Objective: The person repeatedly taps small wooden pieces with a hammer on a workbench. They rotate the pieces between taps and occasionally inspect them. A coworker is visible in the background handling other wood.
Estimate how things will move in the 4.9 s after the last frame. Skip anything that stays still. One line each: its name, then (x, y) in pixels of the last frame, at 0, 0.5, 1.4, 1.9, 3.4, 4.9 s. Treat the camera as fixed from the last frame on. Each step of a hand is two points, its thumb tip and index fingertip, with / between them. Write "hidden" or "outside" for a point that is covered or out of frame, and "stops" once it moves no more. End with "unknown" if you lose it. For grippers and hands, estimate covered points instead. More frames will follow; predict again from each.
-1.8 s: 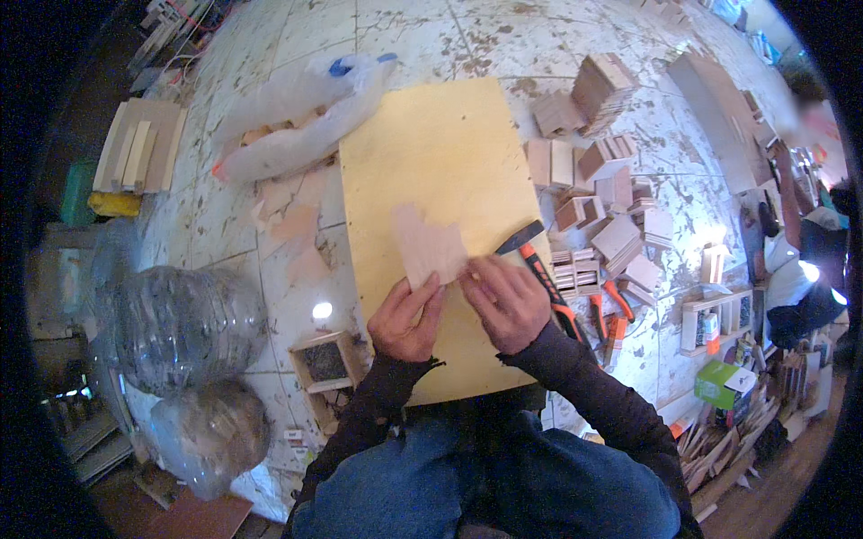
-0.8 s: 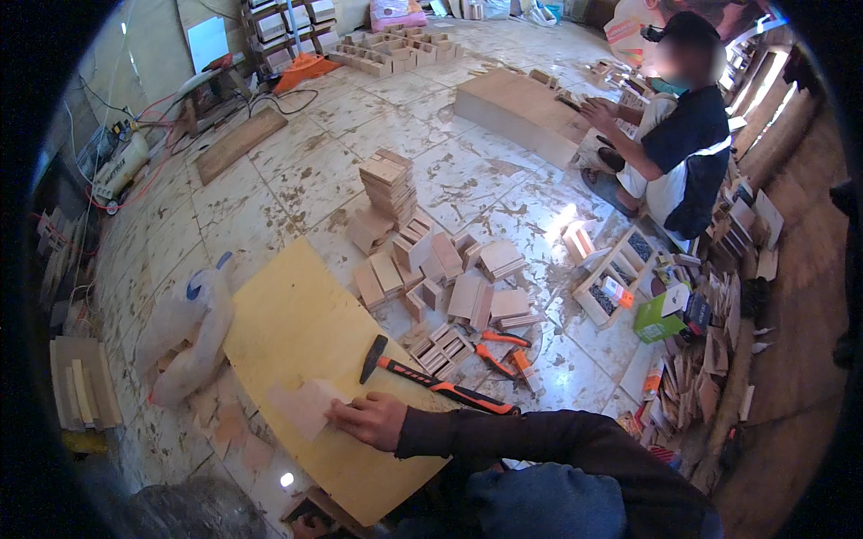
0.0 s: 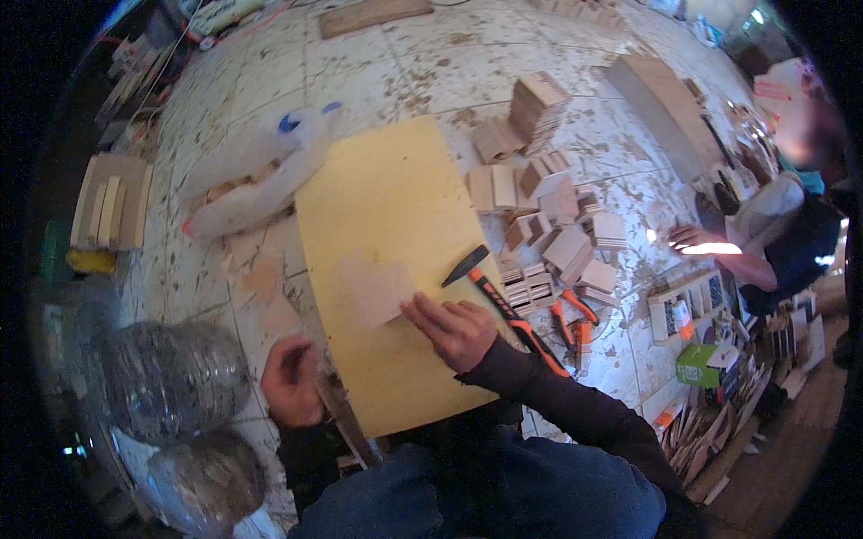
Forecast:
hammer with black and orange handle: (502, 305) (502, 305) (472, 319) (485, 317) (616, 388) (492, 314)
notched plywood panel: (379, 288) (378, 272) (382, 270) (392, 273) (398, 282) (402, 293)
left hand: (311, 355)/(305, 347) (407, 299)/(406, 292) (411, 304)/(392, 280) (398, 299)/(381, 278) (404, 322)/(392, 294) (311, 408)/(305, 404)
right hand: (435, 334)/(407, 303) (446, 320)/(423, 301) (509, 364)/(510, 363) (514, 367)/(516, 366) (508, 397)/(519, 392) (502, 346)/(508, 361)

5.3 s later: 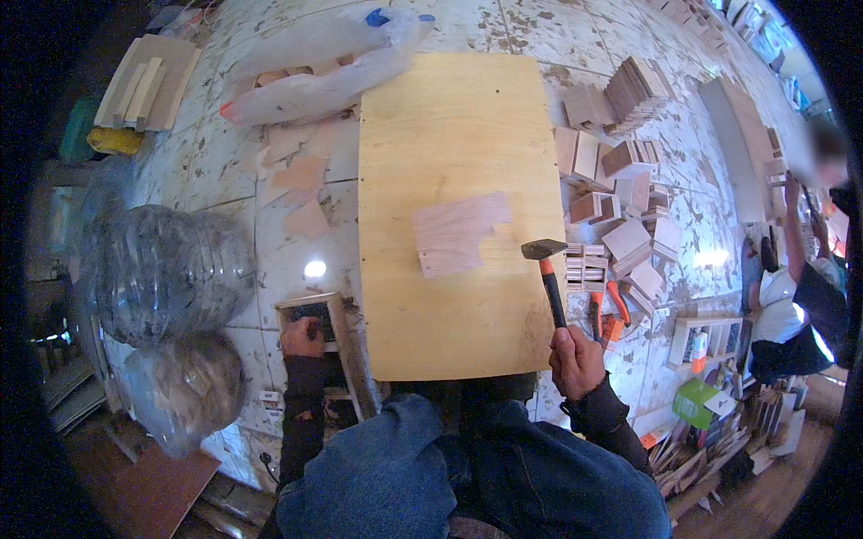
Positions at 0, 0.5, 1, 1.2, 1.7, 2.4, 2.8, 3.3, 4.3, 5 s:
hammer with black and orange handle: (553, 292) (559, 296) (551, 286) (541, 283) (531, 272) (563, 257) (551, 269) (538, 233) stops
notched plywood panel: (457, 232) (457, 232) (473, 224) (474, 224) (468, 226) (465, 228) (464, 232) (574, 261) (720, 216) (720, 216)
pale notched plywood panel: (306, 220) (306, 220) (306, 220) (306, 220) (306, 220) (306, 220) (306, 220) (306, 220) (303, 208) (459, 226)
small open wooden box frame: hidden hidden hidden hidden hidden hidden hidden hidden (621, 244) (522, 194)
left hand: (316, 329)/(314, 322) (300, 316)/(300, 308) (448, 237)/(453, 223) (459, 241)/(464, 229) (466, 247)/(446, 205) (483, 268)/(455, 193) (471, 266)/(446, 199) (409, 245)/(409, 212) (298, 226)/(269, 195) (420, 252)/(438, 239)
right hand: (560, 329)/(556, 351) (569, 337)/(563, 355) (570, 337)/(561, 357) (562, 333)/(557, 353) (558, 331)/(560, 343) (571, 330)/(566, 339) (550, 314)/(559, 315) (616, 283)/(608, 275) (599, 249)/(635, 235) (493, 257)/(508, 214)

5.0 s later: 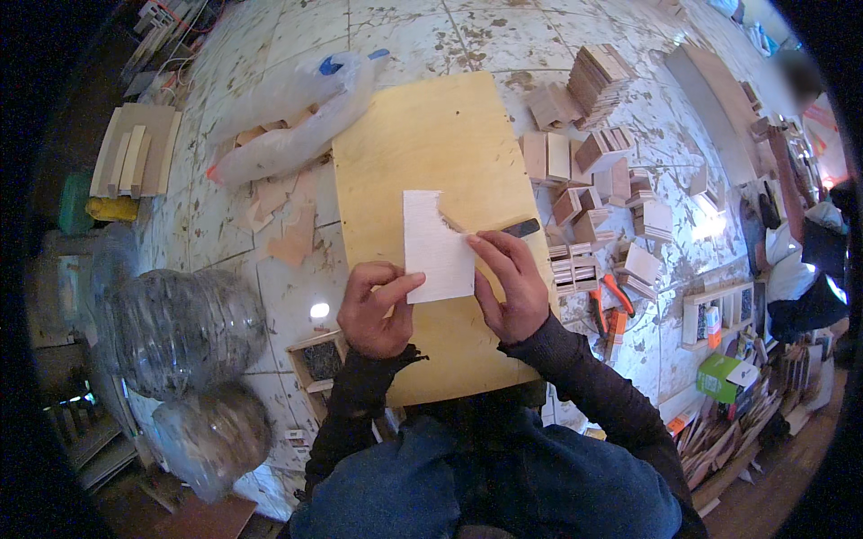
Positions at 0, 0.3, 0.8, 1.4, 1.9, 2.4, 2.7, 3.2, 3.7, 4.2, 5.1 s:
pale notched plywood panel: (437, 252) (423, 232) (470, 204) (574, 177) (446, 230) (438, 236) (436, 237) (434, 235) (428, 232) (418, 234) (423, 239)
small open wooden box frame: (490, 210) (433, 199) (451, 241) (454, 247) (458, 269) hidden hidden hidden hidden hidden hidden
left hand: (402, 284)/(413, 269) (401, 270)/(400, 243) (442, 271)/(416, 228) (459, 284)/(424, 238) (450, 281)/(421, 245) (445, 283)/(434, 267) (446, 283)/(437, 269) (446, 279)/(437, 268) (437, 279)/(435, 268) (330, 339)/(321, 337) (307, 358)/(304, 350)
right hand: (473, 276)/(476, 233) (454, 287)/(451, 248) (499, 249)/(497, 222) (555, 231)/(554, 208) (487, 270)/(479, 240) (486, 272)/(478, 252) (489, 271)/(480, 255) (485, 268)/(480, 256) (472, 297)/(460, 265) (450, 288)/(444, 268) (465, 294)/(455, 258)

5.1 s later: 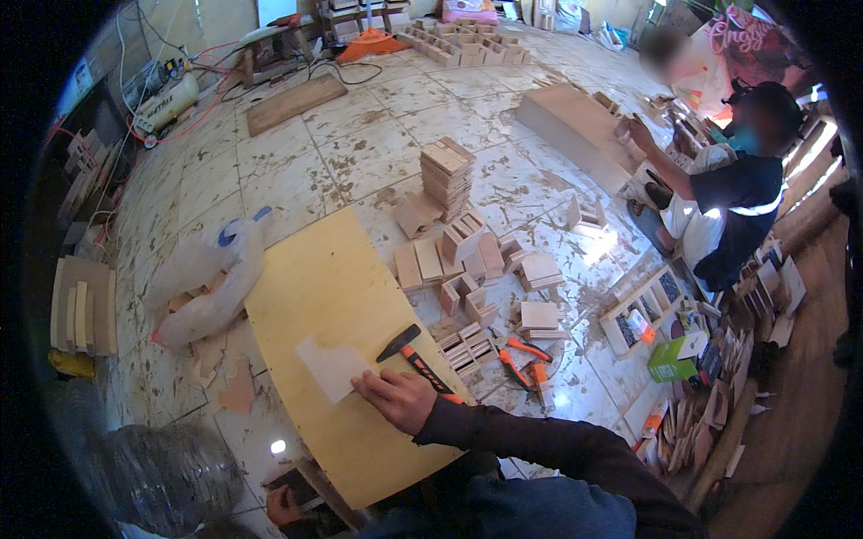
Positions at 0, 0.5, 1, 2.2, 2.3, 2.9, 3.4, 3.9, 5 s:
hammer with black and orange handle: (427, 373) (427, 373) (427, 373) (430, 371) (436, 368) (419, 372) (486, 399) (431, 378) (511, 411)
left hand: (284, 490)/(279, 484) (289, 496)/(280, 490) (275, 475)/(269, 472) (362, 379)/(362, 369) (363, 379)/(362, 369) (360, 376)/(342, 359) (347, 372)/(337, 354) (358, 383)/(354, 371) (361, 394)/(344, 371)
right hand: (378, 401)/(358, 377) (384, 398)/(359, 377) (387, 398)/(360, 376) (438, 391)/(457, 377) (448, 392)/(470, 379) (463, 411)/(458, 407) (453, 435)/(452, 419) (461, 409)/(464, 411) (451, 440)/(463, 438)

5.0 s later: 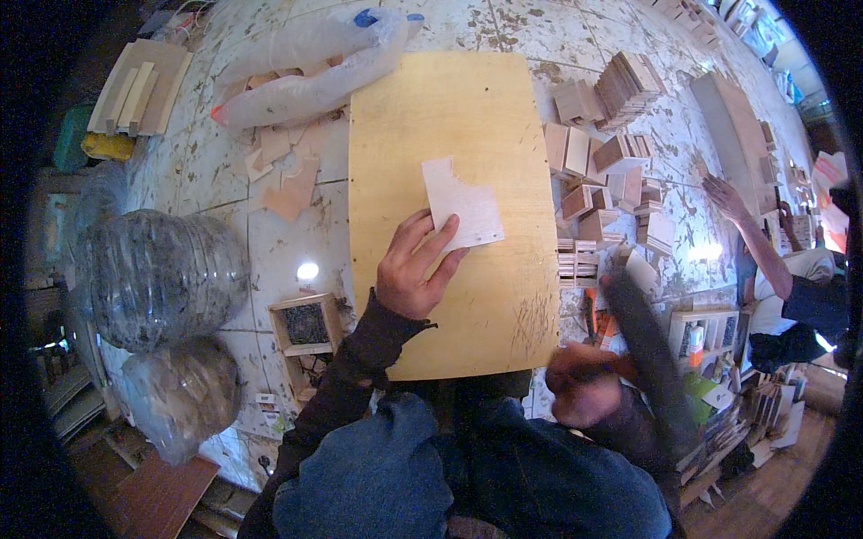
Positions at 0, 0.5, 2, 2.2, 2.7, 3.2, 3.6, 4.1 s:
hammer with black and orange handle: (627, 364) (549, 289) (572, 281) (533, 289) (517, 290) (543, 300) (509, 279) (556, 278)
pale notched plywood panel: (461, 210) (446, 221) (440, 238) (440, 238) (447, 234) (448, 238) (450, 235) (476, 228)
left hand: (457, 254)/(455, 219) (400, 210)/(408, 195) (298, 313)/(292, 309) (369, 264)/(366, 255) (443, 248)/(423, 203) (455, 270)/(435, 192) (456, 276)/(435, 194) (422, 257)/(414, 223)
right hand: (540, 359)/(548, 361) (550, 337)/(547, 337) (584, 330)/(570, 351) (554, 340)/(550, 355) (535, 342)/(532, 351) (542, 347)/(545, 361) (524, 331)/(534, 331) (558, 314)/(571, 314)

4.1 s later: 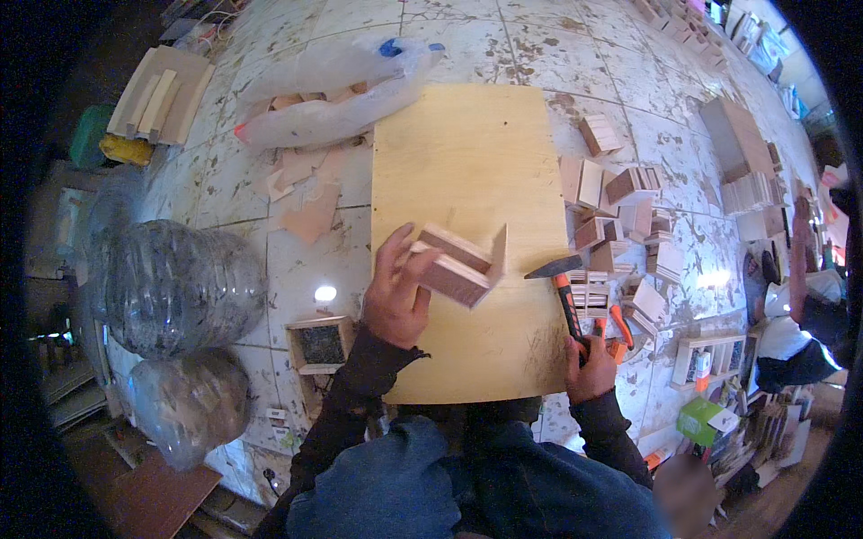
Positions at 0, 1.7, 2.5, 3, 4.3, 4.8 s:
pinkish notched plywood panel: (311, 216) (491, 241) (484, 230) (472, 229) (501, 226) (502, 227)
left hand: (442, 286)/(436, 253) (466, 293)/(466, 276) (452, 284)/(456, 269) (337, 317)/(325, 304) (487, 254)/(486, 243) (491, 268)/(495, 255)
right hand: (569, 342)/(581, 342) (502, 291)/(504, 272) (478, 295)/(481, 275) (465, 284)/(469, 273) (511, 300)/(500, 267) (570, 332)/(590, 328)

